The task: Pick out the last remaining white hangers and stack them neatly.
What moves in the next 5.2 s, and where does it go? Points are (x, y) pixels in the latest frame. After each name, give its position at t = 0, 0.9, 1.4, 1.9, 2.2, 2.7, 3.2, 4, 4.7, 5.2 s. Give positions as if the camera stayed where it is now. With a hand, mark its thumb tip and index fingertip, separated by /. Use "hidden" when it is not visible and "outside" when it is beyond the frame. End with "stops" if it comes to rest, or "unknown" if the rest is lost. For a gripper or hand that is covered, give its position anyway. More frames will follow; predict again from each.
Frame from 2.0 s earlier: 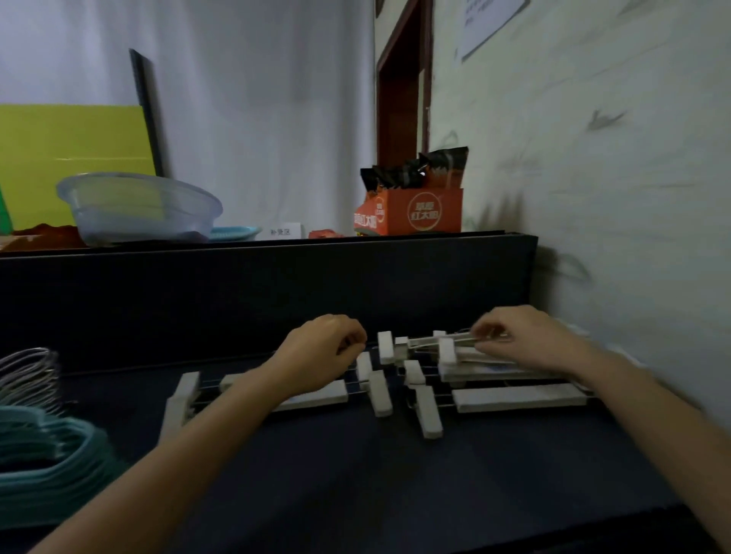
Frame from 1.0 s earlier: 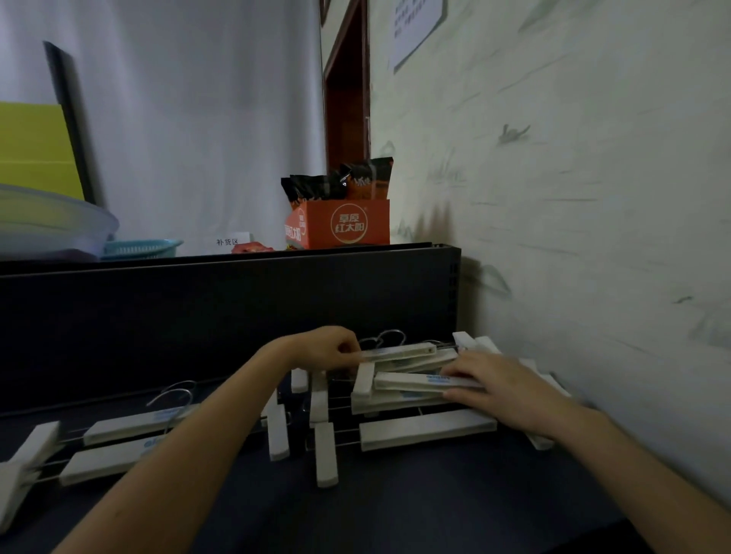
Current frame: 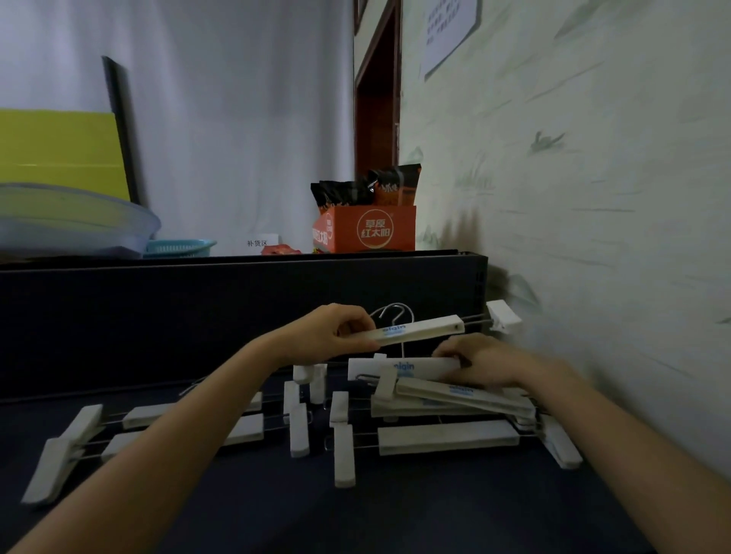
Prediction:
white clip hanger: (397, 331) (356, 325) (168, 489) (152, 502) (167, 474) (168, 467) stops
white clip hanger: (402, 369) (421, 342) (349, 322) (259, 332) (208, 367) (137, 540) (127, 529) (165, 520) stops
white clip hanger: (457, 395) (457, 395) (457, 395) (457, 395) (457, 395) (457, 395) (457, 395) (455, 390) (561, 329) (535, 333)
white clip hanger: (428, 407) (428, 407) (428, 407) (428, 407) (428, 407) (428, 407) (428, 407) (428, 407) (445, 401) (384, 327)
left hand: (377, 341)/(383, 334) (338, 339)/(340, 317) (135, 514)/(145, 483) (121, 518)/(145, 478) (137, 483)/(158, 443) (46, 464)/(70, 476) (71, 414)/(103, 425) (315, 391)/(330, 389) (435, 402)/(434, 383) (379, 339)/(381, 315)
right hand: (437, 372)/(426, 363) (434, 360)/(439, 335) (380, 340)/(383, 323) (311, 355)/(308, 331) (279, 393)/(271, 362) (219, 545)/(207, 501) (171, 521)/(172, 476) (471, 405)/(469, 381) (571, 352)/(577, 336) (566, 372)/(545, 333)

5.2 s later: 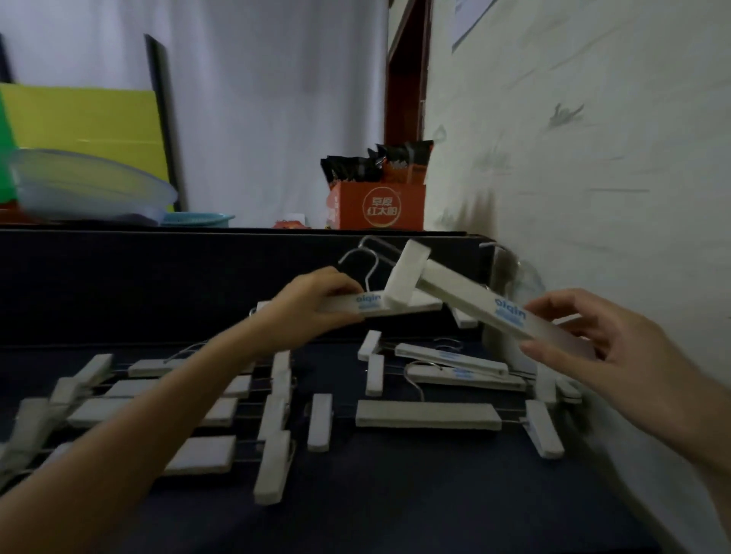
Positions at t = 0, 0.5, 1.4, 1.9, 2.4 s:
white clip hanger: (508, 313) (91, 541) (69, 517) (91, 519) (91, 519)
white clip hanger: (368, 302) (116, 308) (65, 355) (185, 336) (302, 319)
left hand: (361, 313)/(367, 289) (119, 325)/(128, 293) (92, 366)/(113, 332) (197, 348)/(206, 320) (301, 326)/(304, 307)
right hand: (531, 354)/(517, 313) (107, 549)/(112, 490) (69, 524)/(99, 466) (300, 415)/(313, 379) (406, 396)/(418, 351)

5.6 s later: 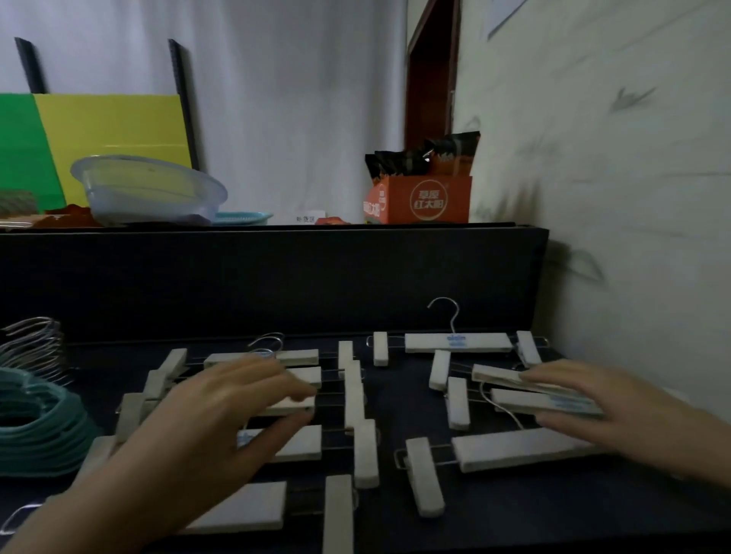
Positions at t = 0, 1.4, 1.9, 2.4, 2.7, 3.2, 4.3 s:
white clip hanger: (457, 342) (457, 342) (457, 342) (457, 342) (457, 342) (465, 339) (495, 345)
white clip hanger: (531, 380) (546, 357) (539, 332) (530, 335) (539, 350) (550, 360) (563, 315)
white clip hanger: (554, 403) (554, 403) (587, 411) (570, 413) stops
white clip hanger: (531, 447) (607, 467) (586, 483) stops
left hand: (318, 415)/(328, 399) (581, 486)/(571, 451) (531, 409)/(525, 391) (531, 410)/(525, 393) (506, 329)/(509, 339) (424, 350)/(424, 332) (504, 418)/(514, 392)
right hand: (535, 420)/(507, 376) (566, 355)/(553, 361) (549, 329)/(539, 337) (540, 331)/(532, 340) (546, 350)/(531, 349) (555, 361)/(540, 355) (557, 317)/(546, 311)

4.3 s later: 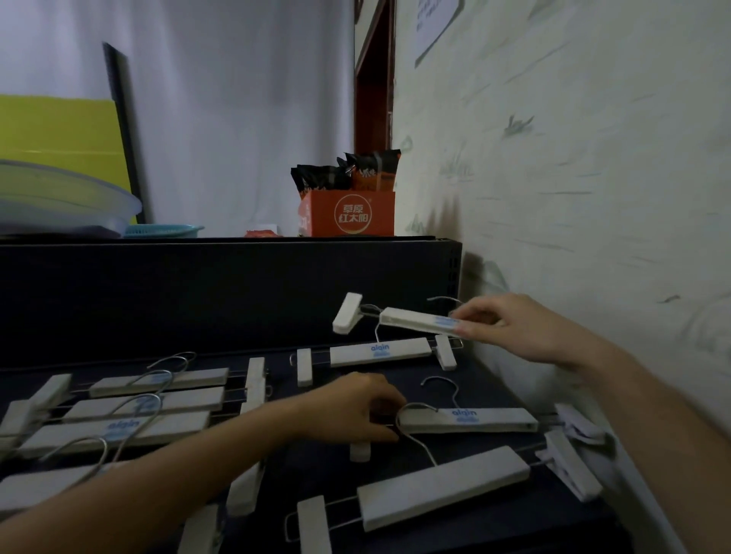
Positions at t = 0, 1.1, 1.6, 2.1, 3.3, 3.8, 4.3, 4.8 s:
white clip hanger: (436, 323) (391, 377) stops
white clip hanger: (466, 419) (460, 446) (461, 445) (470, 462) (405, 401) (395, 406) stops
white clip hanger: (443, 488) (443, 488) (433, 548) (589, 381) (420, 456) (469, 338) (421, 412) (418, 442)
left hand: (402, 429)/(416, 401) (387, 448)/(405, 423) (388, 449)/(406, 428) (388, 473)/(404, 437) (341, 417)/(351, 388) (362, 394)/(371, 367) (380, 450)/(387, 412) (377, 455)/(380, 422)
right hand: (450, 325)/(443, 320) (422, 393)/(413, 383) outside (607, 419)/(555, 353) (420, 469)/(401, 431) (478, 345)/(455, 312) (445, 424)/(426, 410) (452, 453)/(444, 467)

